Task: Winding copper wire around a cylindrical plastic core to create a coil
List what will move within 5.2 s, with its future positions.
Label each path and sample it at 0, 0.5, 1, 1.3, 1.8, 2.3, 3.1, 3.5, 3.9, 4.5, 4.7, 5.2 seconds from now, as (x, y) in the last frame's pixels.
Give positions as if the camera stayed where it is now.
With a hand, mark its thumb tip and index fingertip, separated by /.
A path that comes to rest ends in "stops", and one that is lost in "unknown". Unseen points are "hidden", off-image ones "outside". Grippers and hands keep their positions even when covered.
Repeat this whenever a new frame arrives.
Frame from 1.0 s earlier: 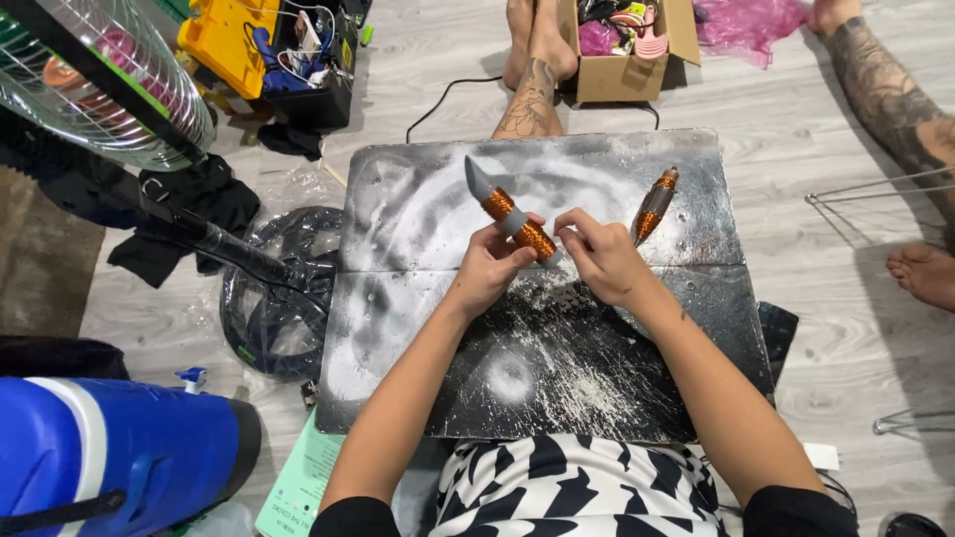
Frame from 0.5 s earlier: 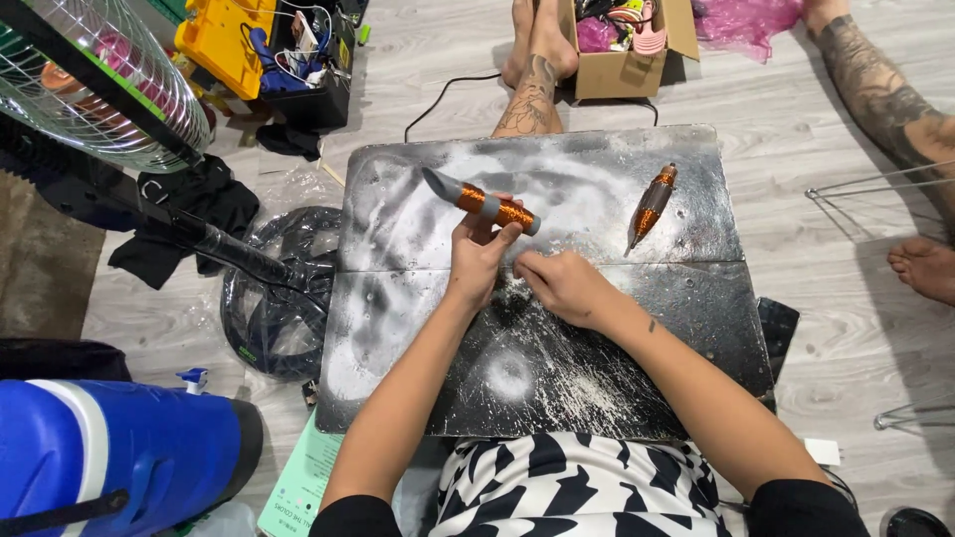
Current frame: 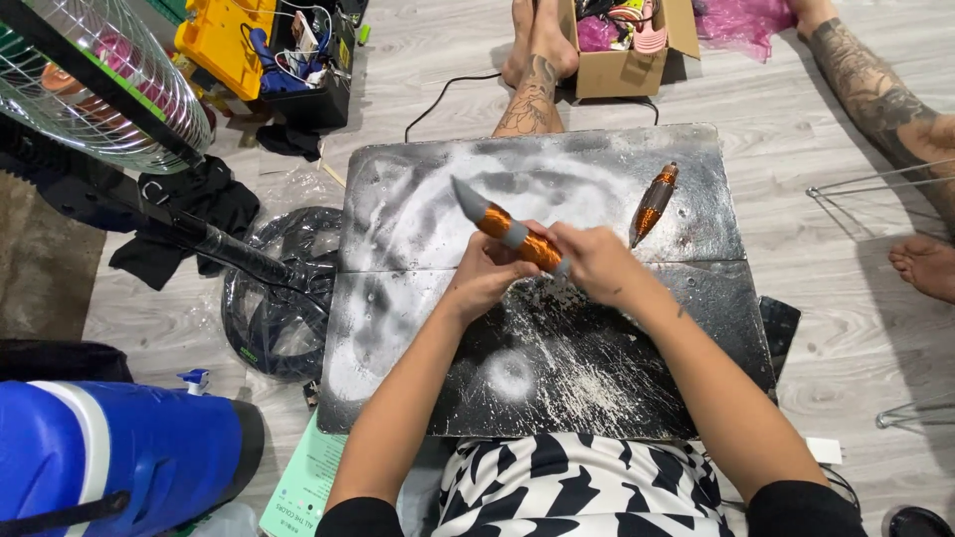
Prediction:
grey plastic tube wound with copper coils: (513, 234) (517, 233) (525, 238) (497, 212) (501, 216) (505, 228) (518, 210) (501, 203) (482, 195) (471, 192) (475, 196) (486, 205)
thin loose copper wire strand: hidden hidden hidden hidden hidden hidden (553, 249) (555, 246) (553, 239) (558, 230) (564, 224) (554, 231)
left hand: (549, 272)/(547, 228) (549, 266)/(546, 226) (553, 268)/(554, 236) (532, 238)/(523, 204) (535, 242)/(528, 208) (546, 264)/(542, 225) (533, 236)/(543, 209) (528, 237)/(527, 213) (511, 224)/(504, 200) (501, 219)/(491, 195) (507, 219)/(497, 198) (527, 225)/(510, 207)
right hand: (557, 237)/(545, 244) (570, 223)/(556, 226) (569, 228)/(557, 234) (533, 272)/(520, 276) (537, 270)/(527, 278) (557, 240)/(543, 244) (568, 228)/(556, 227) (596, 199)/(573, 203) (555, 266)/(552, 216) (596, 227)/(581, 211) (589, 221)/(590, 207) (571, 232)/(560, 217)

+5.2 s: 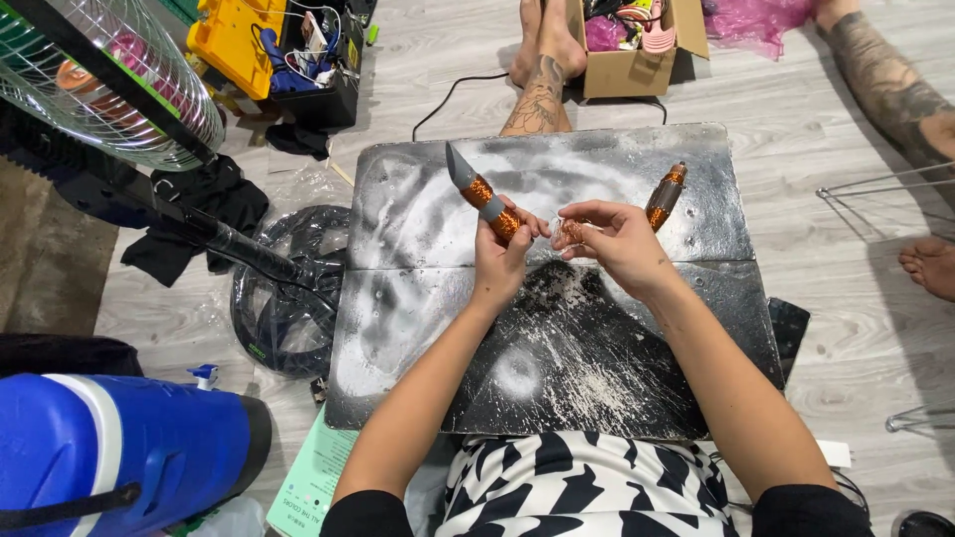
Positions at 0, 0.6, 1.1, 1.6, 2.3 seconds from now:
grey plastic tube wound with copper coils: (489, 204) (455, 193) (440, 187) (443, 187) (420, 183)
left hand: (530, 224)/(513, 206) (492, 206)/(479, 191) (481, 206)/(462, 185) (475, 205)/(460, 182) (459, 200)/(439, 181)
right hand: (574, 231)/(563, 216) (664, 167)/(654, 152) (761, 140)/(764, 125) (886, 148)/(915, 127) (772, 202)/(785, 168)

